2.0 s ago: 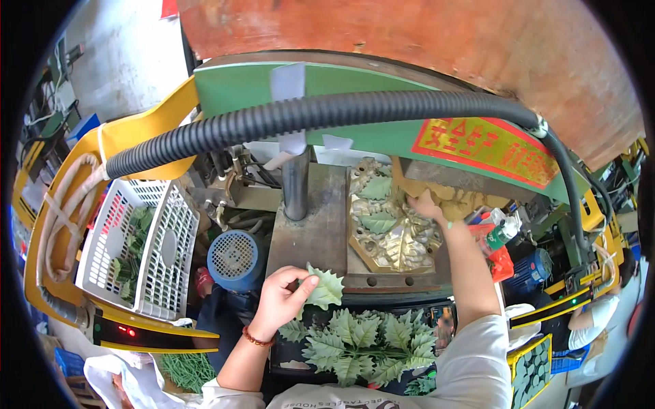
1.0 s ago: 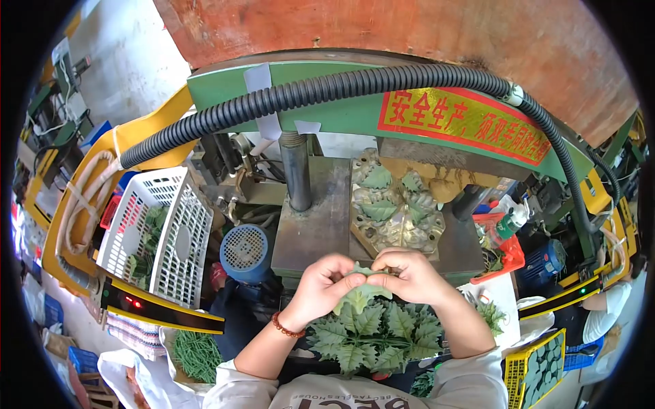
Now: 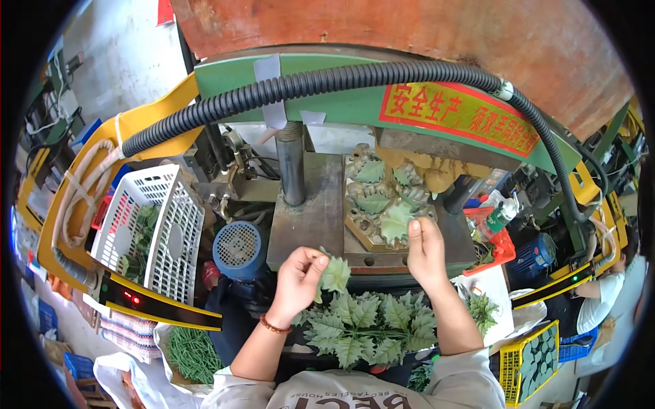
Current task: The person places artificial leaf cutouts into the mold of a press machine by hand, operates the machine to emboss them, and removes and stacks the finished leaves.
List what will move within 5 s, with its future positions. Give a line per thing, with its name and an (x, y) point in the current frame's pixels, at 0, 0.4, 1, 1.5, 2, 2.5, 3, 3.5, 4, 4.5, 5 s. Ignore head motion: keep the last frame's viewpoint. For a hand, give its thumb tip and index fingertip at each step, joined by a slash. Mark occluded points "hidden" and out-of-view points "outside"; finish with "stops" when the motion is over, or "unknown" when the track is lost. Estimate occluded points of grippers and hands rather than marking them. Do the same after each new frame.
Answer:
small stack of leaf cutouts: (334, 274) (348, 302) (322, 275) (307, 301) hidden hidden hidden hidden hidden hidden hidden
large green leaf cutout: (396, 221) (357, 306) (393, 225) (396, 213) (395, 229) (395, 229) (395, 229) (395, 229) (395, 229) hidden hidden
embossed leaf sprig: hidden hidden hidden hidden hidden hidden hidden (412, 320) (376, 325) (376, 325) (390, 322)
left hand: (325, 259)/(325, 265) (344, 277)/(343, 286) (314, 267)/(316, 260) (304, 279)/(314, 285) (345, 277)/(334, 287) (423, 191)/(421, 191) (381, 203)/(376, 201) (307, 341)/(303, 344) (311, 373)/(297, 377) (313, 374)/(299, 376) (356, 313)/(354, 305)
right hand: (404, 240)/(409, 241) (359, 280)/(365, 277) (407, 225)/(413, 224) (396, 224)/(405, 226) (420, 215)/(421, 212) (420, 213)/(418, 206) (430, 150)/(421, 138) (445, 327)/(443, 320) (431, 361)/(441, 363) (430, 361)/(441, 364) (422, 339)/(424, 327)

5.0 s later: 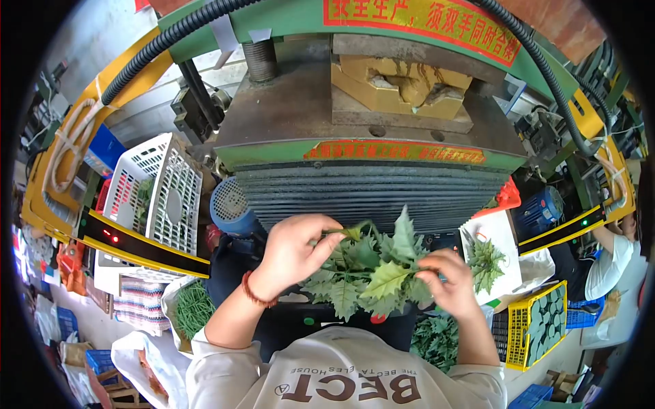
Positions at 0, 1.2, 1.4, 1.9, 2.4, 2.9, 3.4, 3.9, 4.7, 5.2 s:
embossed leaf sprig: (384, 261) (362, 278) stops
small stack of leaf cutouts: hidden (341, 254) (336, 254) (289, 238) (337, 256) (295, 273) (284, 296) (324, 181) (312, 156) (292, 182)
small green leaf cutout: hidden hidden hidden (345, 229) hidden hidden hidden (383, 194) hidden hidden
left hand: (339, 243)/(335, 235) (338, 250)/(330, 259) (325, 256)/(316, 261) (298, 239)/(295, 239) (332, 245)/(330, 249) (283, 263)/(282, 257) (274, 299)/(268, 297) (315, 200)/(309, 196) (310, 167)/(306, 168) (314, 180)/(308, 181)
right hand: (417, 278)/(419, 263) (353, 261)/(356, 241) (365, 255)/(364, 240) (360, 236)/(357, 224) (346, 249)/(346, 236) (331, 260)/(325, 237) (351, 255)/(349, 238) (389, 169)/(386, 163) (390, 103)/(386, 99) (345, 94)/(345, 87)

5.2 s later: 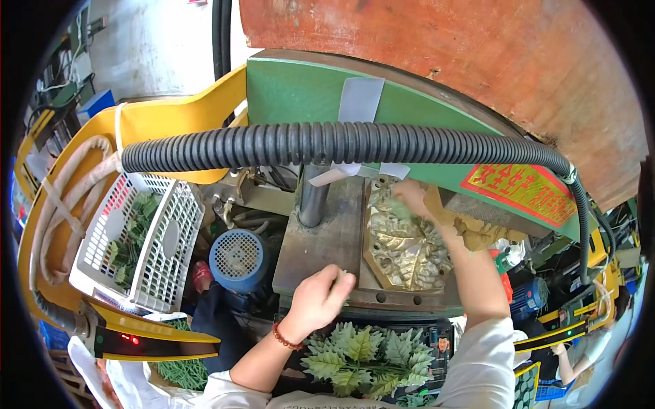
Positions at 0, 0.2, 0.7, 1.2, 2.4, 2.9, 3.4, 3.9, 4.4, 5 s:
small stack of leaf cutouts: (327, 285) (316, 292) (330, 283) (358, 301) (352, 309) (337, 304) (339, 310) (347, 303) (363, 293) (362, 310)
small green leaf cutout: (398, 208) (384, 202) (393, 204) stops
green leaf cutout: hidden hidden hidden hidden (376, 304) (388, 237) (387, 235) (391, 237) stops
small green leaf cutout: hidden hidden hidden hidden hidden hidden hidden (402, 233) (429, 219) (434, 218)
left hand: (350, 287)/(342, 284) (326, 288)/(324, 284) (324, 294)/(321, 272) (324, 290)/(315, 267) (343, 301)/(349, 296) (321, 288)/(322, 292) (336, 298)/(331, 301) (362, 300)/(358, 294) (351, 286)/(354, 274) (363, 296)/(365, 291)
right hand: (392, 194)/(392, 186) (391, 201)/(388, 192) (372, 234)/(372, 227) (376, 288)/(376, 285) (376, 286)/(373, 282) (389, 231)/(384, 225) (398, 245)/(395, 232) (423, 252)/(418, 249) (430, 214)/(433, 198) (445, 261)/(445, 263)

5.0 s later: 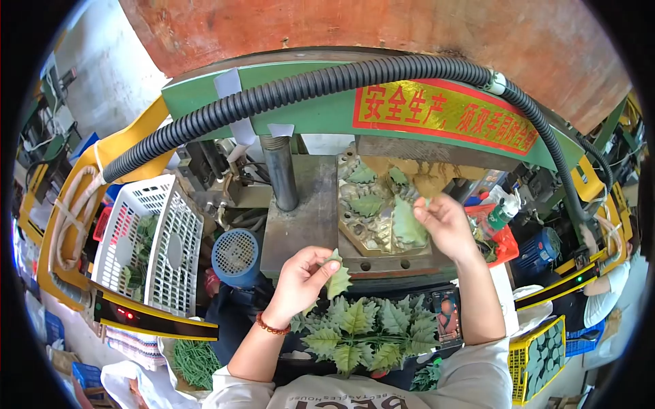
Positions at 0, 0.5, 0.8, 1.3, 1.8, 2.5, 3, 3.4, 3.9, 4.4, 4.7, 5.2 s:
large green leaf cutout: (407, 223) (397, 228) (391, 230) (391, 230) (391, 230) (391, 230) (391, 230) (391, 230) hidden hidden hidden hidden
green leaf cutout: hidden hidden (359, 276) (405, 204) (406, 206) (406, 206) (406, 206) (406, 206) hidden hidden hidden hidden
embossed leaf sprig: hidden hidden hidden hidden hidden (395, 185) (401, 228) (366, 335) (366, 335) (366, 335) (365, 336) (375, 331)
left hand: (335, 263)/(336, 258) (339, 265)/(338, 265) (344, 272)/(344, 270) (386, 266)/(389, 250) (382, 275)/(385, 263) (399, 200)/(395, 207) (332, 315)/(320, 319) (302, 372)/(289, 373) (308, 376)/(296, 379) (321, 347)/(327, 339) (333, 349)/(335, 342) (343, 339)/(337, 324)
right hand: (413, 216)/(413, 217) (379, 237)/(380, 229) (383, 260)/(385, 255) (428, 207)/(423, 202) (421, 221)/(414, 209) (422, 184)/(415, 167) (428, 249)/(426, 239) (419, 360)/(431, 354) (431, 362)/(443, 363) (408, 355)/(410, 344) (397, 351)/(389, 339) (395, 361)/(403, 339)

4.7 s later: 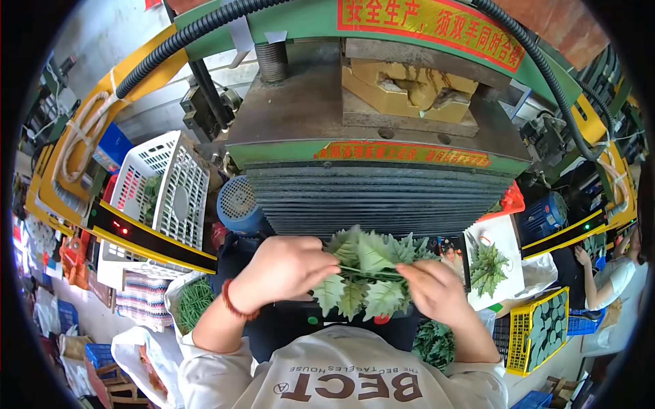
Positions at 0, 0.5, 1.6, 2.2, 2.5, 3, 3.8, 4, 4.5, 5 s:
small stack of leaf cutouts: hidden hidden (306, 276) (353, 287) (367, 295) (372, 255) (367, 237) (331, 207) (327, 187) (328, 179)
small green leaf cutout: hidden hidden hidden hidden hidden hidden hidden (395, 186) (370, 122) (348, 76)
left hand: (330, 272)/(332, 264) (340, 257)/(336, 246) (292, 282)/(282, 284) (342, 299)/(333, 299) (363, 299)/(353, 293) (370, 255)/(372, 259) (363, 228)/(357, 227) (338, 201)/(338, 200) (322, 181)/(323, 181) (320, 166)/(320, 169)
right hand: (399, 283)/(391, 265) (397, 292)/(405, 266) (327, 272)/(329, 257) (353, 289)/(363, 289) (361, 317)/(375, 316) (372, 272)/(382, 274) (383, 221)/(383, 209) (396, 185)/(396, 183) (428, 74)/(403, 64) (332, 167)/(330, 159)

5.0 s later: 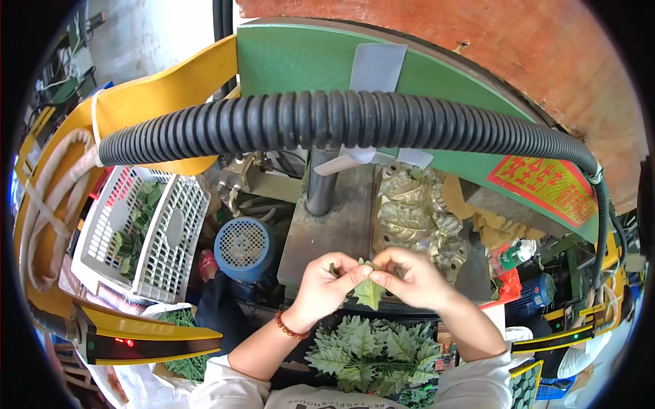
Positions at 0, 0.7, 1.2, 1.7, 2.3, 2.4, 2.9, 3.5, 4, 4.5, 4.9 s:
small stack of leaf cutouts: (367, 288) (337, 286) (344, 307) (343, 303) (361, 294) (374, 299) (363, 306) (389, 340) (396, 344) (390, 307) (389, 296)
green leaf cutout: hidden hidden (408, 246) (400, 226) stops
left hand: (362, 272)/(360, 274) (337, 277)/(336, 271) (359, 291)/(360, 278) (339, 297)/(333, 290) (349, 284)/(345, 283) (361, 292)/(359, 290) (360, 300)/(352, 303) (366, 307)/(367, 302) (379, 307)/(376, 311) (380, 291)/(377, 302) (379, 290)/(373, 301)
right hand: (375, 277)/(374, 266) (406, 192)/(401, 184) (402, 245)/(398, 236) (397, 258)/(398, 244) (454, 215)/(454, 202) (447, 199)/(452, 181) (422, 234)/(424, 224) (405, 323)/(409, 318) (416, 337)/(421, 324) (465, 240)/(465, 243) (453, 243)/(455, 241)

